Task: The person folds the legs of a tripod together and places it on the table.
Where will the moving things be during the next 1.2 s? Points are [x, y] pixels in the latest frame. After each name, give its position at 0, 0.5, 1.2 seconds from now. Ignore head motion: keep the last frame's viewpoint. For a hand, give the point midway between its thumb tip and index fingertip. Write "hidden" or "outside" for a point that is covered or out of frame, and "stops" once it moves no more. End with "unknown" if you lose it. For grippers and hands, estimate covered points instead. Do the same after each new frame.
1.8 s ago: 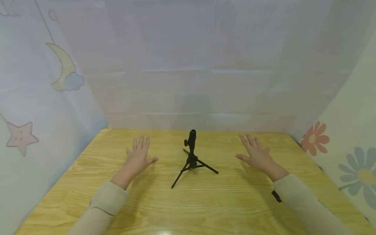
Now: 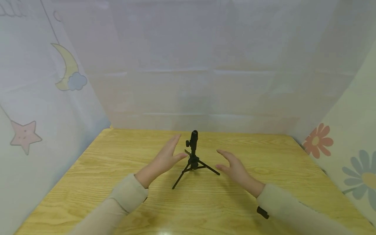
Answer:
right hand: [221, 159] [213, 161] [207, 164]

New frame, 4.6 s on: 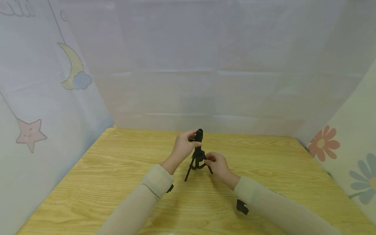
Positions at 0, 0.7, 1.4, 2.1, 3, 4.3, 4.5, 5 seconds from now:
black mini tripod: [199, 154] [201, 153] [201, 152] [201, 151] [202, 151] [208, 150] stops
left hand: [205, 136] [208, 136] [198, 149] [202, 161] [202, 163] [205, 170] [203, 169] [202, 164]

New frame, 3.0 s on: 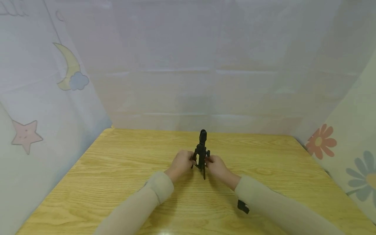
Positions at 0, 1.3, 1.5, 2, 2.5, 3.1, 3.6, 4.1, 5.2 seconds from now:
left hand: [200, 163] [204, 170] [201, 168] [200, 163] [203, 159] [203, 162] [204, 162] [203, 161] [204, 165]

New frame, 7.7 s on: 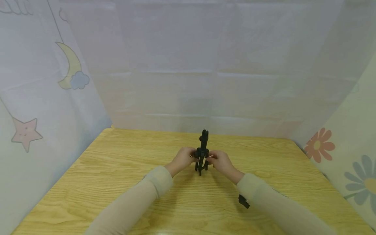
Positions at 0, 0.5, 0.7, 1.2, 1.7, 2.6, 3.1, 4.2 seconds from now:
left hand: [203, 160] [202, 160] [202, 160] [202, 160] [202, 160] [207, 136] [206, 139] [195, 149]
right hand: [210, 159] [208, 160] [208, 159] [207, 159] [204, 163] [204, 165] [208, 166] [220, 164]

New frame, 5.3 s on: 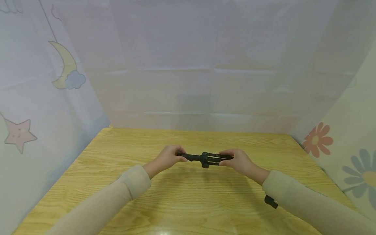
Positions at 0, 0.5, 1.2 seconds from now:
black mini tripod: [204, 159] [205, 162] [204, 167]
left hand: [190, 159] [190, 165] [189, 169]

